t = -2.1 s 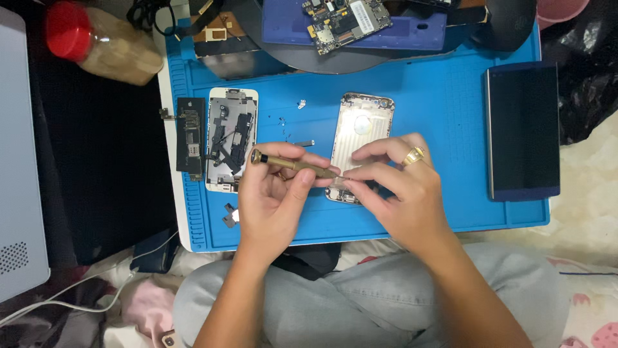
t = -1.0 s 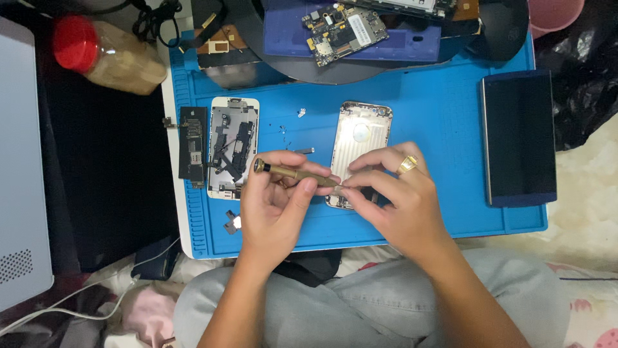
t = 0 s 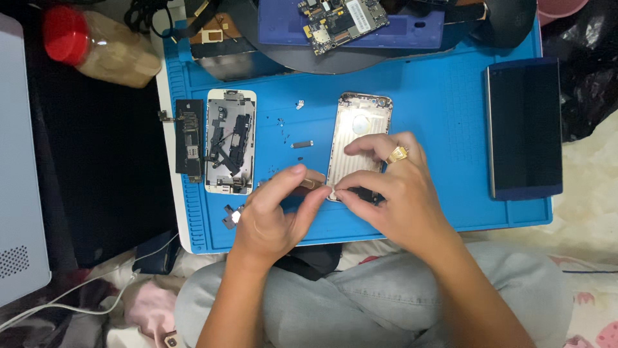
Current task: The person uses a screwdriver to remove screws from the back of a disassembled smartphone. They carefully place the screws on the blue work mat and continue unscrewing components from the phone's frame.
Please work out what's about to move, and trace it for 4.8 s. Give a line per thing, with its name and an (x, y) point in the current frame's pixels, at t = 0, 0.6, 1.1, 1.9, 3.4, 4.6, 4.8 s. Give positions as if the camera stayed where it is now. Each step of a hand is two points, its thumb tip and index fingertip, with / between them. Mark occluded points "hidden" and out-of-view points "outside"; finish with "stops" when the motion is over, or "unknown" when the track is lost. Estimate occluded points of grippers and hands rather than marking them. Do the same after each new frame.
gold precision screwdriver: (310, 183) hidden hidden hidden (260, 155) (303, 174) (305, 175)
left hand: (322, 190)/(293, 177) (326, 195)/(326, 186) (330, 197)/(325, 186) (331, 196)/(336, 183) (272, 160)/(228, 133) (317, 185)/(275, 156) (319, 186)/(277, 157)
right hand: (335, 187)/(339, 194) (335, 184)/(340, 193) (334, 186)/(340, 193) (335, 186)/(340, 193) (342, 176)/(343, 180) (337, 183)/(348, 187) (336, 184)/(348, 188)

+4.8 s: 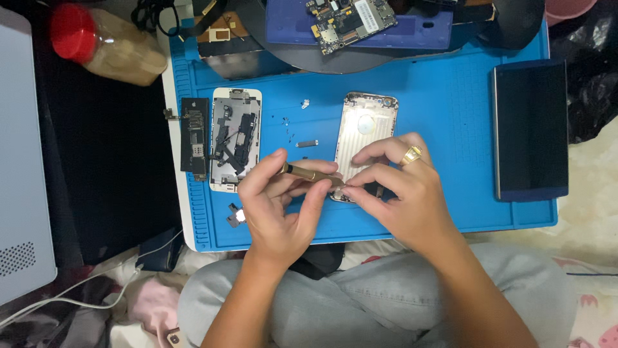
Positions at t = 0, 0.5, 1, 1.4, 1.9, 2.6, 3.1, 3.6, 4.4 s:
gold precision screwdriver: (311, 174) (313, 182) (275, 174) (214, 159) (214, 164) (237, 163) (245, 167) (247, 169) (251, 170)
tiny black phone component: (305, 158) (305, 158) (305, 158) (305, 158) (347, 159) (399, 160) (395, 167) (396, 167) hidden
left hand: (325, 185)/(283, 156) (329, 194)/(303, 166) (287, 178)/(240, 162) (224, 157)/(193, 140) (227, 162)/(204, 148) (253, 163)/(230, 147) (261, 166)/(238, 152) (263, 165)/(239, 154) (267, 169)/(244, 154)
right hand: (341, 183)/(353, 187) (339, 197)/(345, 189) (336, 200)/(345, 190) (335, 198)/(344, 184) (301, 158)/(304, 154) (404, 156)/(409, 162) (411, 162)/(411, 160) (400, 166)/(404, 163) (387, 175)/(390, 174)

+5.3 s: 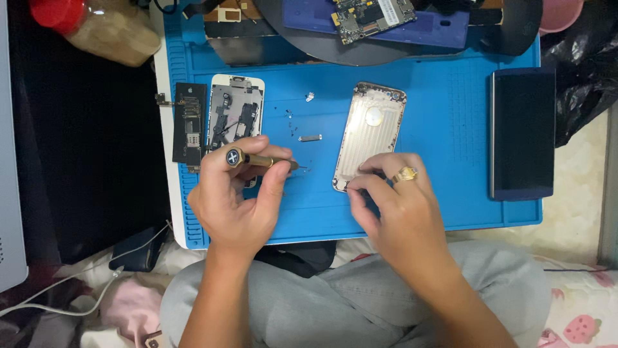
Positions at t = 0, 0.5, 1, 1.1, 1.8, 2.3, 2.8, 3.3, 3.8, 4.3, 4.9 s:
gold precision screwdriver: (264, 161) (261, 161) (265, 162) (266, 161) (269, 161) (270, 161) (271, 161) (271, 162) (315, 179) (329, 178) (334, 180)
left hand: (281, 161)/(259, 144) (280, 162)/(258, 145) (282, 162)/(261, 145) (283, 162)/(262, 145) (287, 161)/(266, 144) (287, 161)/(268, 144) (289, 162)/(270, 145) (288, 164)/(269, 145) (331, 192)/(306, 166) (340, 188)/(321, 168) (345, 185)/(326, 170)

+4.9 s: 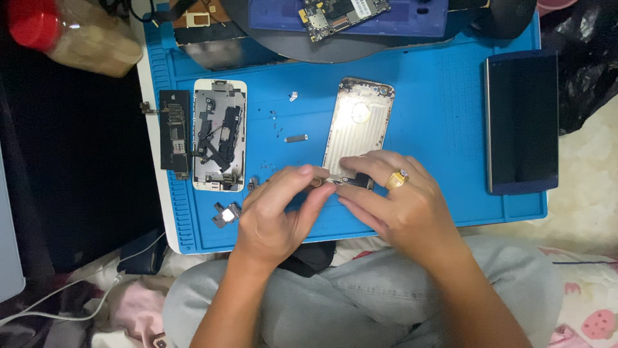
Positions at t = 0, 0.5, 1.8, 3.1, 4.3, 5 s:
gold precision screwdriver: (316, 182) hidden hidden (265, 146) (300, 163) (307, 171)
left hand: (330, 186)/(305, 173) (329, 192)/(328, 185) (329, 195)/(343, 187) (279, 159)/(241, 131) (307, 177)/(265, 139) (318, 184)/(278, 155)
right hand: (342, 192)/(340, 188) (344, 189)/(340, 185) (345, 187)/(345, 187) (337, 193)/(340, 186) (338, 178)/(346, 184) (336, 179)/(349, 183)

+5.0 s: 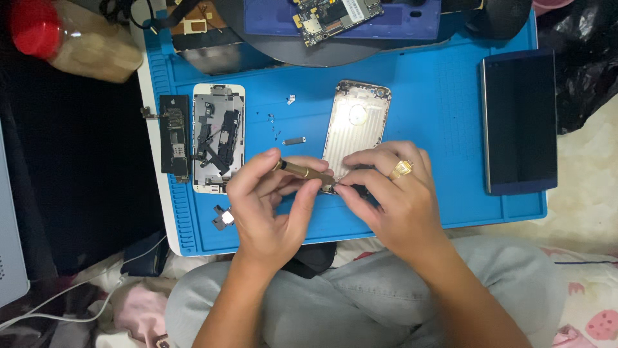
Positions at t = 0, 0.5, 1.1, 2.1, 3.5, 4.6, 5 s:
gold precision screwdriver: (304, 172) (303, 177) (320, 178) hidden (221, 148) (262, 158) (287, 172)
left hand: (315, 185)/(275, 157) (316, 188)/(286, 166) (325, 185)/(312, 173) (335, 195)/(334, 181) (237, 155)/(181, 128) (272, 166)/(227, 139) (302, 179)/(254, 154)
right hand: (335, 180)/(348, 184) (325, 196)/(338, 178) (325, 189)/(337, 179) (322, 194)/(339, 177) (326, 198)/(331, 189) (322, 192)/(328, 178) (323, 191)/(330, 187)

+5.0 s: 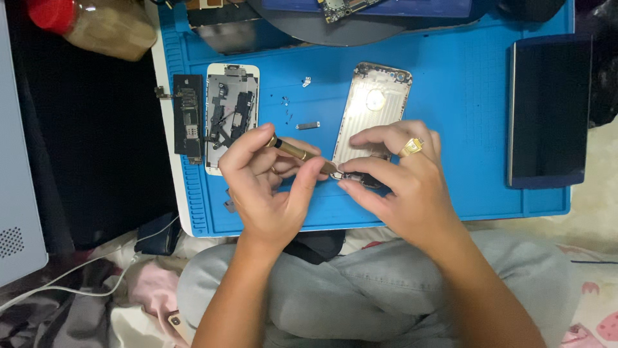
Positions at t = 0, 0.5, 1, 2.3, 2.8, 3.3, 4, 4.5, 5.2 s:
gold precision screwdriver: (302, 155) (306, 155) (306, 155) (324, 164) (341, 168) hidden hidden hidden hidden
left hand: (317, 163)/(270, 135) (320, 163)/(274, 133) (318, 162)/(274, 134) (338, 177)/(313, 152) (345, 177)/(333, 164) (348, 186)/(367, 183) (342, 183)/(357, 183) (347, 176)/(363, 176) (368, 187)/(360, 173)
right hand: (338, 176)/(344, 173) (339, 171)/(352, 178) (340, 170)/(353, 176) (355, 155)/(361, 158) (356, 153)/(362, 156) (358, 150)/(363, 156) (361, 150)/(365, 160) (362, 147)/(361, 154) (356, 154)/(371, 164)

